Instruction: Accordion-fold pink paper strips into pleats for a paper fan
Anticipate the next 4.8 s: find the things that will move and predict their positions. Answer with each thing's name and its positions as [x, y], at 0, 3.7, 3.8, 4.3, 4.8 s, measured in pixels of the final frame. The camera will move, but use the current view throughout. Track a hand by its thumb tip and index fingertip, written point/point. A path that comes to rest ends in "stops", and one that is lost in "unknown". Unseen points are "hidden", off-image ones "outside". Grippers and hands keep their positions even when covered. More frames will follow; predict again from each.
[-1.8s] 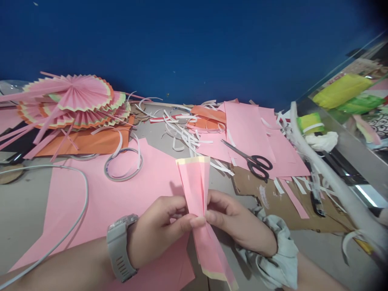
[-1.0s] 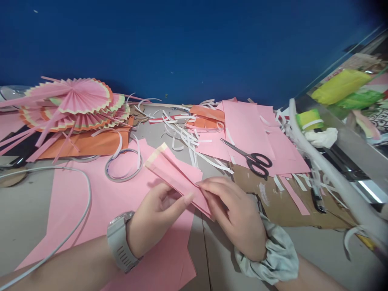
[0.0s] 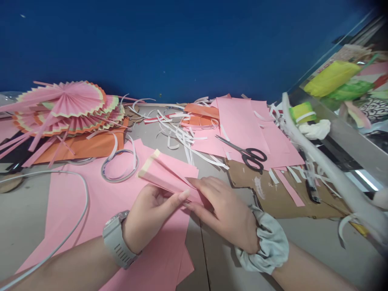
pleated pink paper with yellow edges: [182, 186] [184, 182] [185, 181] [189, 193] [186, 201]
left hand: [189, 191]/[193, 195] [181, 184]/[181, 194] [184, 187]/[185, 196] [188, 206]/[188, 180] [187, 208]/[176, 203]
right hand: [188, 203]/[186, 182] [195, 198]/[196, 171] [193, 192]/[193, 171] [191, 204]/[189, 188] [192, 207]/[195, 201]

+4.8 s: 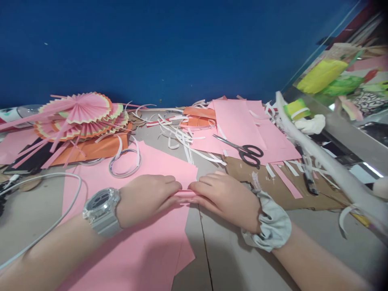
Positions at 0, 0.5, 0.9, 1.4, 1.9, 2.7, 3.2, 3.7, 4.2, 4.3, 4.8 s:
pleated pink paper with yellow edges: [186, 195] [187, 197] [187, 199] [189, 200] [194, 193] stops
left hand: [186, 199]/[177, 197] [186, 196]/[177, 203] [181, 194]/[174, 204] [182, 192]/[179, 198] [191, 190]/[190, 191] [187, 187]/[187, 192] [188, 187]/[188, 191] [186, 187]/[184, 194] [184, 191]/[185, 194] [184, 190]/[185, 193] [179, 185]/[177, 194]
right hand: [191, 199]/[195, 195] [190, 199]/[200, 202] [190, 198]/[201, 205] [195, 193]/[209, 205] [196, 190]/[198, 192] [192, 188]/[196, 194] [195, 186]/[196, 193] [199, 186]/[197, 196] [195, 187]/[193, 193] [196, 187]/[194, 192] [199, 185]/[198, 192]

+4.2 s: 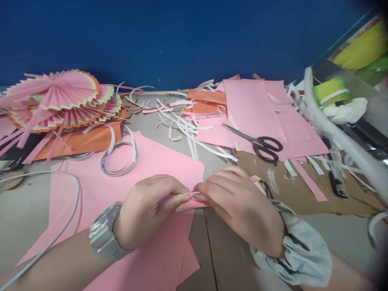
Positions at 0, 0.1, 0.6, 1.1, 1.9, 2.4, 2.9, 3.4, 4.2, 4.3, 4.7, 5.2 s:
pleated pink paper with yellow edges: [200, 200] [200, 199] [200, 196] [198, 197] [196, 196] [196, 192] [195, 187] [193, 189] [194, 192] stops
left hand: [188, 194]/[189, 197] [188, 194]/[188, 197] [182, 186]/[179, 197] [188, 192]/[189, 195] [185, 192]/[190, 191] [184, 188]/[189, 186] [182, 184]/[183, 179] [186, 191]/[187, 185] [182, 188]/[189, 184] [182, 191]/[191, 186] [185, 195]/[189, 187] [177, 189]/[192, 189]
right hand: [202, 191]/[197, 195] [203, 190]/[199, 193] [206, 188]/[204, 194] [204, 190]/[202, 196] [207, 189]/[209, 197] [208, 185]/[209, 189] [207, 184]/[208, 187] [204, 186]/[206, 187] [201, 189]/[202, 189] [199, 190]/[200, 188] [204, 189]/[205, 188] [201, 193]/[199, 193]

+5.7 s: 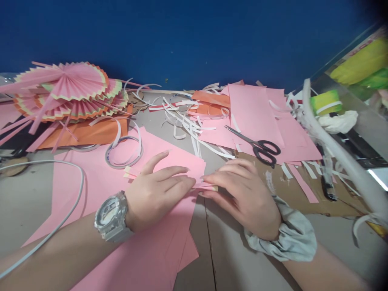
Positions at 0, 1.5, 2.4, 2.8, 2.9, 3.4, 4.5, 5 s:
pleated pink paper with yellow edges: [194, 185] [197, 178] [190, 183] [189, 182] [189, 183] [191, 177] [192, 169] [200, 189]
left hand: [187, 184]/[195, 183] [176, 173]/[184, 173] [177, 168]/[177, 171] [183, 174]/[182, 174] [182, 173]/[182, 174] [178, 164]/[181, 161] [173, 152]/[179, 142] [198, 179]/[207, 180]
right hand: [204, 190]/[204, 181] [224, 173]/[220, 178] [205, 180]/[206, 180] [203, 180]/[199, 181] [204, 180]/[200, 181] [210, 176]/[207, 178] [208, 178]/[208, 182] [204, 190]/[208, 194]

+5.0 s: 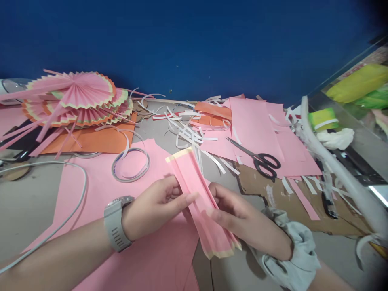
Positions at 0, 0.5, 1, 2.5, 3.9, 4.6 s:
pleated pink paper with yellow edges: [202, 203] [199, 202] [197, 202] [195, 212] [199, 212] [196, 209]
left hand: [200, 193]/[209, 193] [200, 206]/[199, 213] [199, 200]/[194, 212] [207, 214]/[200, 217] [201, 223]/[211, 212] [191, 215]/[205, 211]
right hand: [207, 205]/[210, 208] [206, 201]/[214, 211] [203, 204]/[211, 213] [198, 209]/[209, 220] [198, 220]/[197, 208] [205, 210]/[199, 204]

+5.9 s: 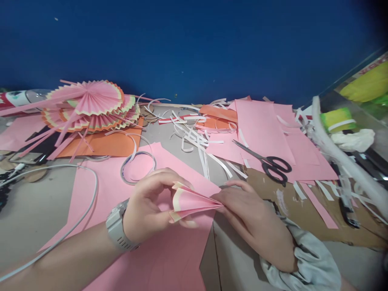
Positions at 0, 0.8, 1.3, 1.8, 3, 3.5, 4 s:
pleated pink paper with yellow edges: [203, 203] [199, 201] [203, 185] [203, 182] [196, 175] [193, 196] [198, 195]
left hand: [198, 222]/[191, 194] [190, 204]/[189, 198] [163, 164]/[168, 168] [163, 158]/[169, 163] [161, 152]/[168, 156] [199, 186]/[196, 175] [202, 195]/[204, 193]
right hand: [221, 205]/[210, 204] [220, 202]/[209, 200] [220, 201]/[219, 188] [222, 201]/[221, 190] [225, 196]/[222, 192] [207, 217]/[205, 211] [217, 195]/[217, 205]

